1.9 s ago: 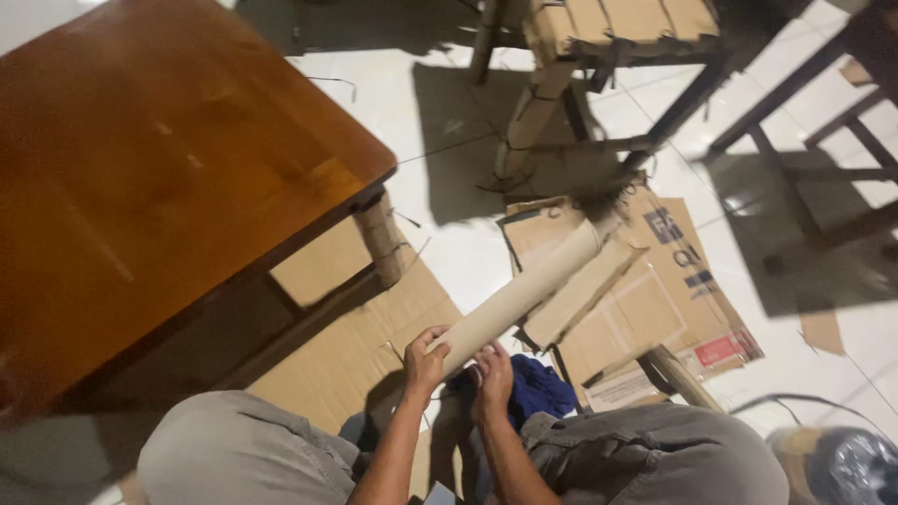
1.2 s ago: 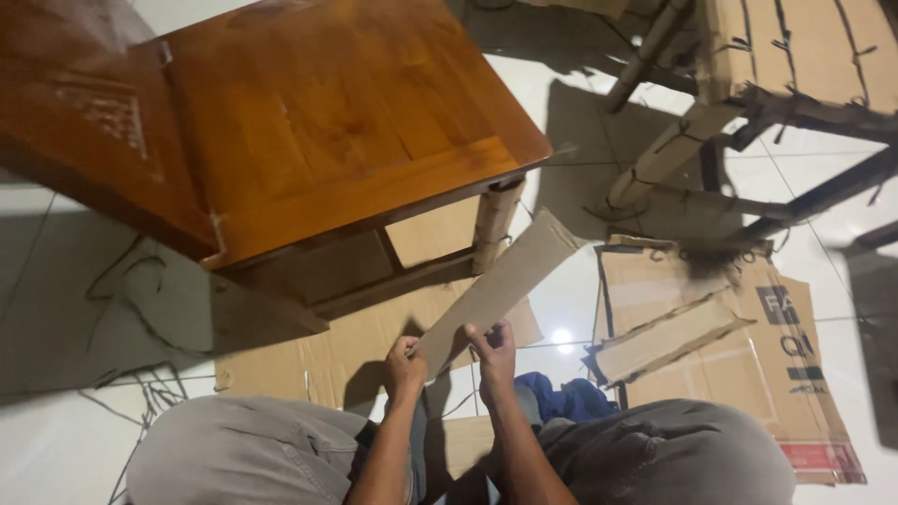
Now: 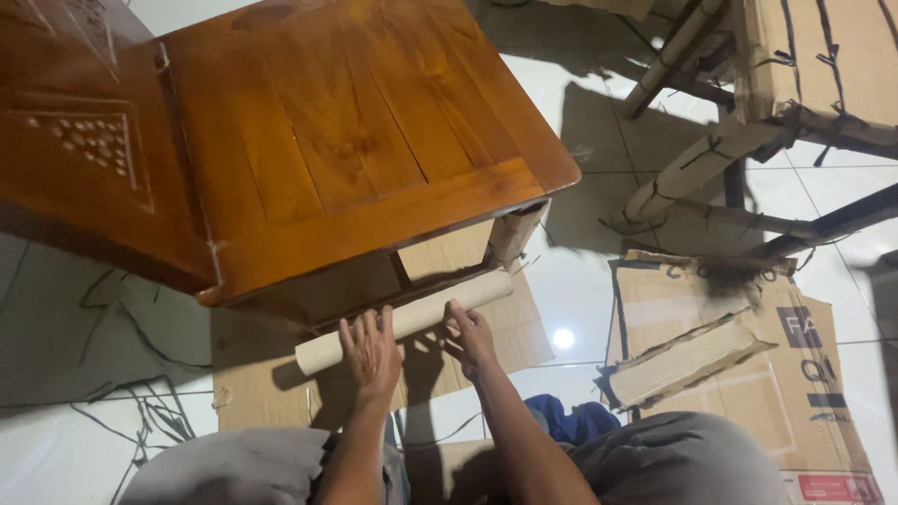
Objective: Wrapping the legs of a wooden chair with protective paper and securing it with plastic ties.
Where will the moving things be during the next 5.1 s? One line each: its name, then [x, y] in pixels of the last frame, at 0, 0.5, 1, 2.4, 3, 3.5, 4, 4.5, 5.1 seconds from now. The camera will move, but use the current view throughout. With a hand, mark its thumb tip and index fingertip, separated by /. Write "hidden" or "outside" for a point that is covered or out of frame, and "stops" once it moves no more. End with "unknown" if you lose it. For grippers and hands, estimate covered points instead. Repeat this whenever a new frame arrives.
long curved cardboard strip: [404, 321] [395, 306] [447, 332] [770, 400] [594, 370] stops
short curved cardboard strip: [683, 362] [683, 362] [683, 362] [683, 362] [697, 338] [642, 329] [488, 311] [419, 286] [411, 278]
left hand: [386, 338]/[385, 310] [380, 322]/[376, 298] [452, 333]/[446, 336] [660, 377]/[653, 367] [678, 372]/[685, 368] [602, 343]/[608, 347] [494, 335]/[491, 299] [425, 296]/[422, 265] [413, 281]/[409, 252]
right hand: [452, 300]/[462, 311] [442, 282]/[453, 292] [481, 299]/[484, 310] [709, 401]/[735, 411] [699, 373]/[702, 380] [601, 359]/[615, 357] [473, 342]/[470, 332] [455, 269]/[466, 277] [441, 255]/[446, 264]

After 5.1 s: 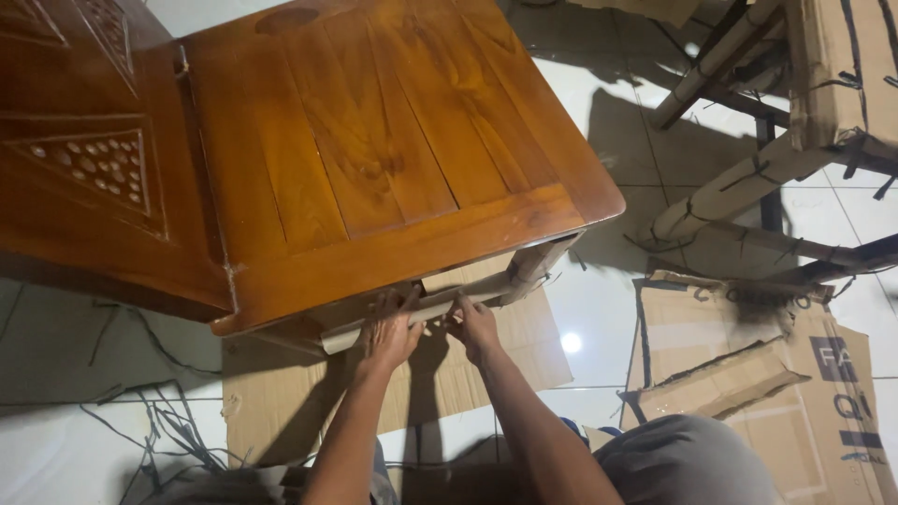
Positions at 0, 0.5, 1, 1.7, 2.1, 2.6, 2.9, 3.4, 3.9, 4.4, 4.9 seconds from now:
black plastic tie: [476, 448] [476, 448] [476, 448] [476, 448] [476, 448] [476, 448] [476, 448] [505, 395] [503, 409] [504, 395] [499, 375]
left hand: [420, 325]/[418, 292] [405, 327]/[398, 329] [403, 326]/[402, 295] [368, 327]/[373, 328] [409, 333]/[401, 320] [422, 316]/[406, 321] [417, 329]/[403, 293] [462, 366]/[459, 349] [458, 397]/[459, 393] [486, 361]/[483, 359] [474, 343]/[474, 345]
right hand: [453, 295]/[457, 304] [454, 297]/[459, 298] [453, 285]/[452, 303] [451, 286]/[459, 307] [451, 289]/[462, 306] [449, 288]/[459, 309] [468, 339]/[475, 352] [495, 412]/[494, 404] [491, 406]/[495, 408] [508, 392]/[508, 403] [578, 376]/[574, 374]

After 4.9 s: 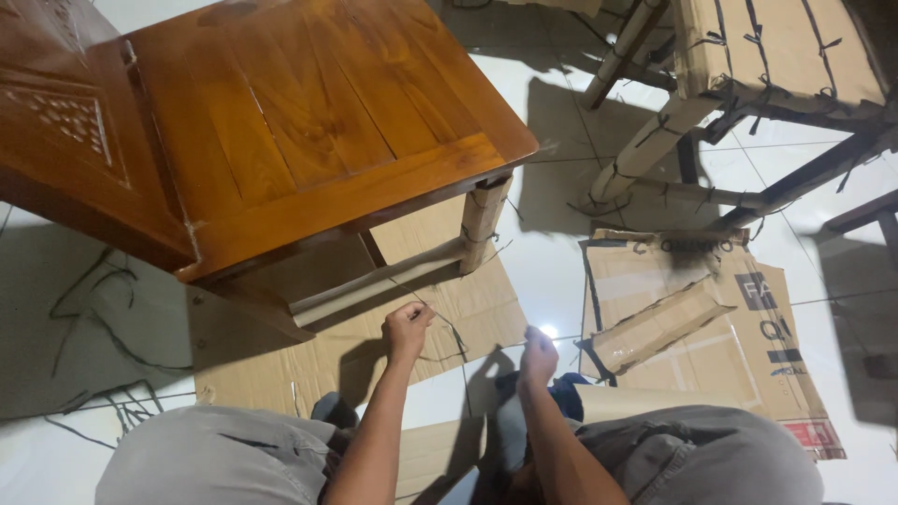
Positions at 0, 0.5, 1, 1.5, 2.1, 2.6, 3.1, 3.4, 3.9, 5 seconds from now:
black plastic tie: [449, 325] [439, 326] [453, 302] [463, 274] [437, 244] [432, 257] [441, 255] [439, 260] [436, 244] [447, 265]
left hand: [431, 309]/[432, 312] [437, 318]/[438, 321] [426, 290]/[428, 287] [430, 270]/[438, 253] [435, 263]/[432, 273] [436, 265]/[438, 264] [440, 260]/[440, 258] [439, 264]/[440, 264] [433, 257]/[432, 264] [449, 247]/[444, 272]
right hand: [532, 328]/[529, 329] [443, 325]/[446, 333] [475, 323]/[480, 333] [474, 301]/[467, 301] [438, 250]/[445, 258] [434, 259]/[440, 266] [450, 265]/[447, 273] [445, 271]/[443, 283] [442, 242]/[445, 245] [455, 280]/[461, 264]

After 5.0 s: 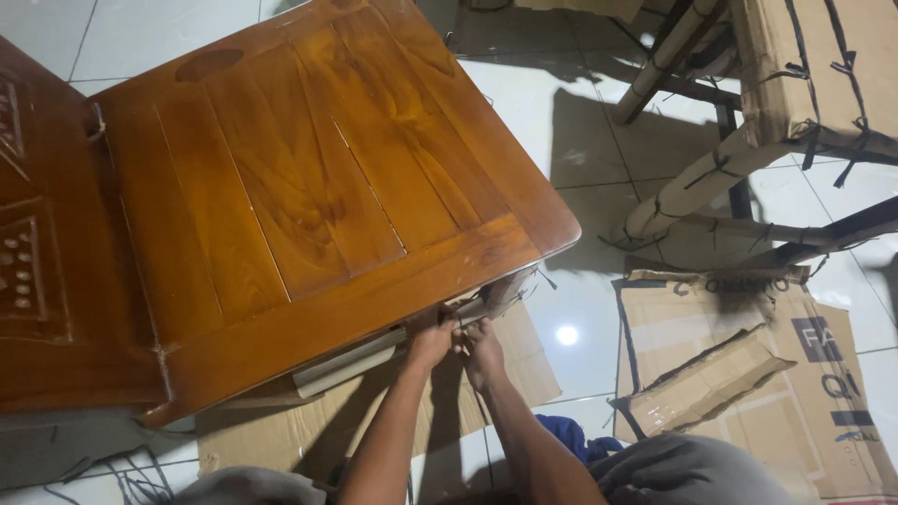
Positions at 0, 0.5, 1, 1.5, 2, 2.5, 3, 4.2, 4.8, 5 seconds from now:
left hand: [462, 297]/[456, 319] [450, 321]/[448, 338] [463, 299]/[444, 314] [449, 306]/[451, 306] [463, 317]/[451, 317] [453, 319]/[443, 319] [456, 317]/[451, 315] [460, 323]/[453, 317] [440, 314]/[451, 302] [441, 307]/[445, 302]
right hand: [468, 332]/[475, 312] [461, 330]/[477, 308] [470, 326]/[473, 326] [468, 333]/[463, 333] [455, 340]/[457, 338] [459, 328]/[458, 328] [462, 319]/[471, 317] [460, 317]/[459, 323] [467, 328]/[465, 333] [469, 330]/[465, 335]

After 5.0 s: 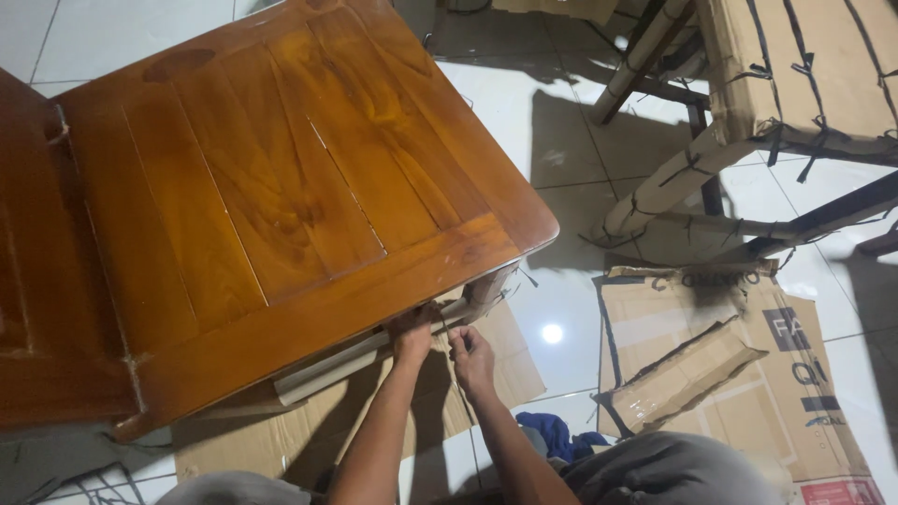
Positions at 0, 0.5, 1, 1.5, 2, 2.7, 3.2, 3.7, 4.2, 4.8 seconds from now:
left hand: [427, 311]/[431, 306] [435, 312]/[434, 312] [444, 323]/[441, 321] [431, 328]/[426, 336] [443, 317]/[436, 318] [444, 305]/[436, 317] [435, 315]/[427, 327] [438, 321]/[433, 319] [434, 324]/[433, 324] [438, 313]/[441, 313]
right hand: [454, 333]/[451, 339] [448, 331]/[448, 329] [438, 330]/[439, 327] [442, 323]/[441, 324] [444, 321]/[453, 317] [441, 324]/[442, 322] [442, 326]/[441, 322] [442, 325]/[441, 321] [443, 326]/[445, 320] [447, 329]/[452, 324]

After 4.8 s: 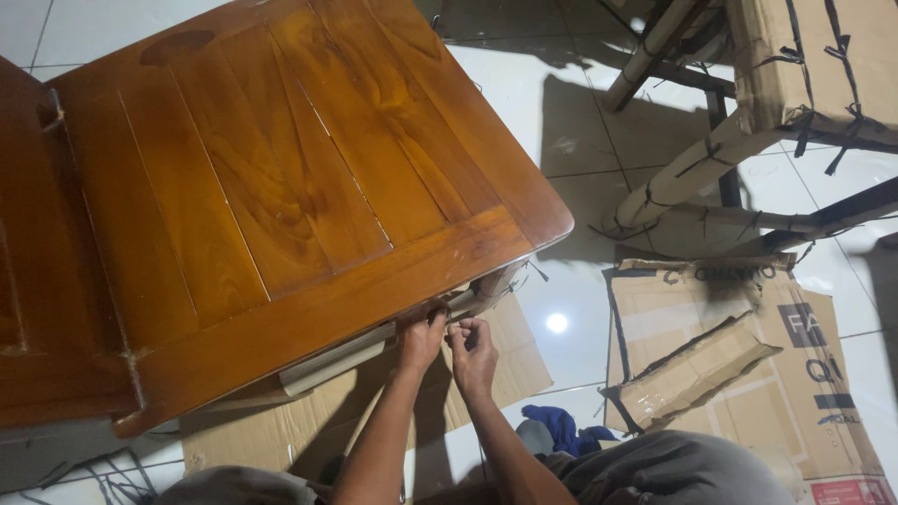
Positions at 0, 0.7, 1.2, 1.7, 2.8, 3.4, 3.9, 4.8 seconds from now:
black plastic tie: [449, 321] [452, 323] [459, 314] [462, 316] [423, 306] stops
left hand: [444, 312]/[447, 311] [443, 313]/[432, 316] [447, 316]/[439, 306] [451, 300]/[431, 307] [383, 402]/[384, 405] [286, 475]/[285, 470] outside outside
right hand: [453, 329]/[459, 324] [464, 328]/[466, 323] [472, 316]/[480, 310] [493, 311]/[500, 311] [418, 381]/[419, 387] [290, 454]/[293, 457] [254, 496]/[265, 488] [204, 494]/[209, 504]

